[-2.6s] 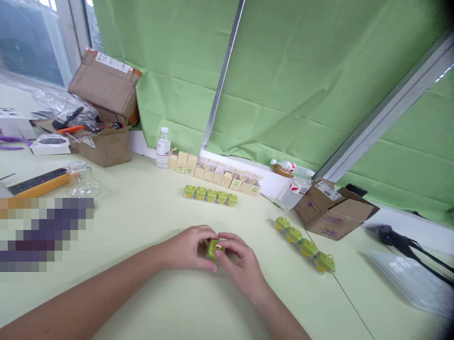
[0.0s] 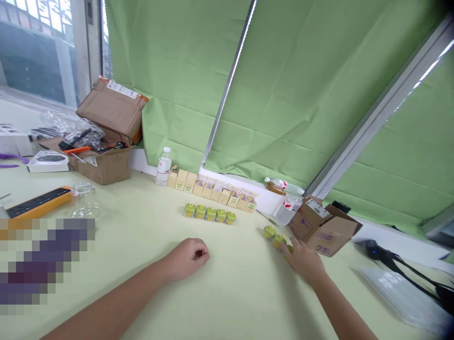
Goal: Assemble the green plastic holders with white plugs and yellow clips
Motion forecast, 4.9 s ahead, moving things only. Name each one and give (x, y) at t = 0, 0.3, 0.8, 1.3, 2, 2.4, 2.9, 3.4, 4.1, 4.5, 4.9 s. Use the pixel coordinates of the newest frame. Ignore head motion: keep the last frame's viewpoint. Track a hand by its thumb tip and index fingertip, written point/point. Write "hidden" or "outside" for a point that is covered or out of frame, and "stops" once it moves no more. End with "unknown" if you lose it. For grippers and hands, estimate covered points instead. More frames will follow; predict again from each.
green plastic holder cap: (231, 216) (231, 216) (231, 216) (231, 216) (231, 216) (231, 216) (231, 216) (234, 233) (217, 263) (215, 264) (230, 253)
clear plastic holder base: (231, 222) (231, 222) (231, 222) (231, 222) (231, 222) (231, 222) (231, 222) (232, 239) (208, 269) (208, 265) (211, 260)
left hand: (207, 255)/(206, 263) (207, 256)/(207, 263) (206, 257)/(206, 264) (206, 258)/(206, 264) (205, 258)/(205, 263) (205, 258)/(205, 264) (204, 259)/(205, 264) (204, 256)/(208, 255) (214, 291)/(226, 248) (215, 279)/(225, 248) (211, 267)/(218, 240)
right hand: (282, 241)/(289, 244) (277, 242)/(283, 240) (280, 239)/(286, 236) (299, 265)/(305, 264) (311, 275)/(317, 261) (308, 273)/(319, 262) (243, 235)/(247, 223) (228, 239)/(228, 227) (215, 272)/(213, 254) (220, 261)/(213, 255) (238, 248)/(232, 247)

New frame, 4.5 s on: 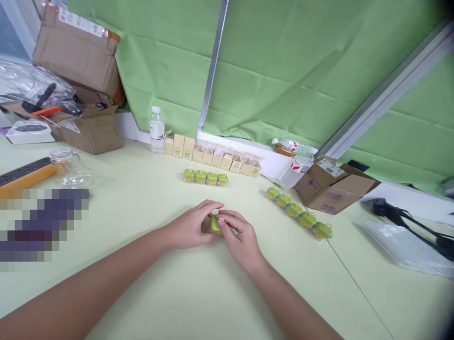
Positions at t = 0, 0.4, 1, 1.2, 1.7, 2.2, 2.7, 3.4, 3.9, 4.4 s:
green plastic holder cap: (216, 224) (231, 214) (226, 227) (224, 219) (222, 217) (219, 223) (218, 227) (220, 227) (213, 211) (214, 211)
clear plastic holder base: (207, 225) (211, 220) (202, 204) (202, 204) (202, 204) (202, 204) (202, 204) (202, 204) hidden hidden
white plug: hidden (227, 220) (227, 234) (226, 227) (226, 222) (223, 223) (223, 224) (228, 224) (235, 215) (226, 223)
left hand: (216, 236)/(226, 209) (212, 227)/(218, 202) (222, 232)/(232, 222) (219, 225)/(225, 219) (215, 228)/(227, 204) (214, 233)/(232, 215) (217, 236)/(236, 224) (217, 235)/(237, 219) (212, 218)/(222, 204) (212, 218)/(221, 202)
right hand: (220, 221)/(213, 216) (239, 208)/(233, 208) (230, 213)/(225, 218) (227, 216)/(224, 212) (218, 224)/(218, 207) (220, 231)/(214, 213) (218, 230)/(216, 226) (224, 230)/(218, 222) (230, 219)/(231, 215) (225, 224)/(228, 216)

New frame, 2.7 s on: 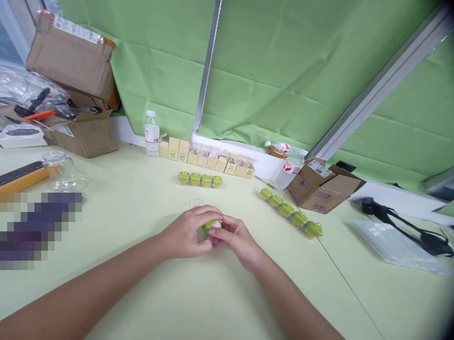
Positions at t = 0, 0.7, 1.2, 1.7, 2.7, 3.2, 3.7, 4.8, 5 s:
green plastic holder cap: (210, 227) (212, 226) (206, 211) (206, 211) (215, 212) (214, 217) (213, 215) (221, 218) (217, 220)
white plug: (216, 225) (221, 224) (229, 216) (220, 225) stops
left hand: (209, 236)/(228, 223) (210, 235)/(228, 219) (205, 218)/(214, 205) (205, 219)/(214, 203) (215, 222)/(214, 204) (216, 230)/(212, 211) (212, 225)/(214, 206) (220, 221)/(218, 217) (217, 221)/(216, 221)
right hand: (210, 230)/(209, 226) (216, 230)/(210, 223) (223, 219)/(224, 216) (218, 224)/(222, 217) (221, 217)/(220, 213) (222, 218)/(221, 220) (224, 215)/(223, 217) (227, 217)/(226, 216) (224, 219)/(224, 219)

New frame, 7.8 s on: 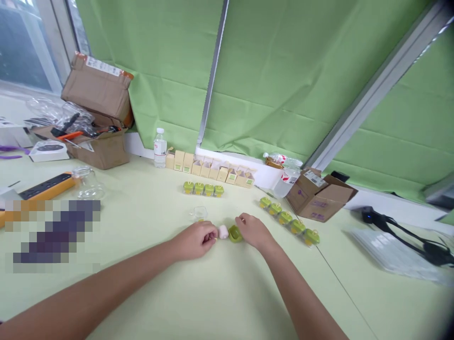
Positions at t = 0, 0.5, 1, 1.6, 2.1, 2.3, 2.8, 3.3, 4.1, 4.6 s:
yellow loop clip: (216, 238) (213, 236) (212, 230) (207, 232) (207, 232) (207, 232) (206, 231) (205, 234) (203, 239) (207, 235)
left hand: (214, 241)/(215, 243) (211, 236)/(212, 238) (211, 230)/(212, 235) (186, 197)/(188, 201) (189, 202)/(191, 204) (190, 202)/(192, 204) (191, 204)/(193, 207) stops
right hand: (237, 221)/(236, 227) (239, 230)/(230, 226) (238, 230)/(231, 227) (249, 215)/(246, 214) (239, 221)/(236, 218) (226, 237)/(214, 228) (212, 247)/(203, 238) (211, 248)/(203, 240) (215, 240)/(207, 236) (212, 242)/(205, 241)

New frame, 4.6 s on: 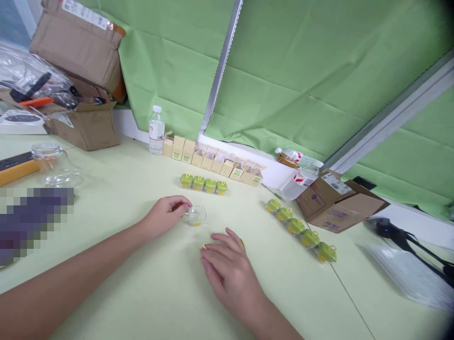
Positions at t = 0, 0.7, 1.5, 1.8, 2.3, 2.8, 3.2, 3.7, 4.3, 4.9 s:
green plastic holder cap: (237, 246) (237, 246) (232, 260) (235, 264) (221, 267) (217, 274) (211, 247) (209, 251) (209, 254) (211, 257)
yellow loop clip: (204, 247) (221, 241) (237, 235) (237, 239) (234, 236) (230, 232) (220, 240) (214, 246) hidden hidden
left hand: (188, 207)/(191, 210) (190, 209)/(194, 213) (198, 230)/(205, 235) (197, 230)/(202, 235) (214, 287)/(230, 256) (210, 288)/(220, 268) (202, 260)/(218, 246) (206, 263)/(222, 249) (206, 265)/(225, 254) (211, 270)/(227, 255)
right hand: (209, 258)/(200, 256) (236, 230)/(235, 236) (235, 238)/(232, 235) (240, 252)/(232, 242) (240, 231)/(240, 232) (229, 235)/(232, 233) (224, 244)/(220, 238) (220, 252)/(211, 261) (221, 252)/(212, 266) (222, 264)/(212, 272)

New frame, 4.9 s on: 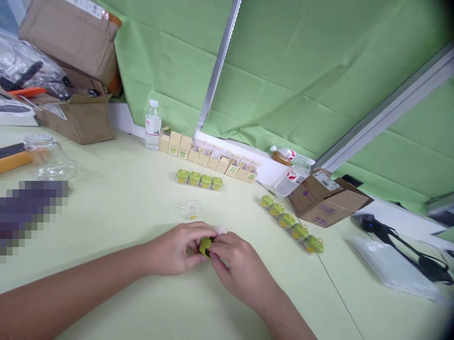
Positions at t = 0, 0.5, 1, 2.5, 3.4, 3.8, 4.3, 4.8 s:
green plastic holder cap: (206, 246) (207, 248) (210, 236) (214, 242) (204, 223) (204, 224) (205, 227) (207, 229)
yellow loop clip: hidden hidden (201, 241) hidden (192, 222) (192, 222) (193, 227) (197, 227)
left hand: (205, 258)/(221, 244) (206, 261)/(220, 244) (207, 248)/(218, 229) (205, 254)/(219, 228) (202, 234)/(208, 217) (202, 235)/(211, 216) (205, 239)/(213, 223) (209, 237)/(215, 226)
right hand: (216, 253)/(207, 260) (217, 250)/(208, 257) (218, 237)/(218, 232) (213, 243)/(212, 238) (221, 230)/(223, 221) (225, 229)/(225, 219) (220, 236)/(226, 224) (214, 240)/(218, 229)

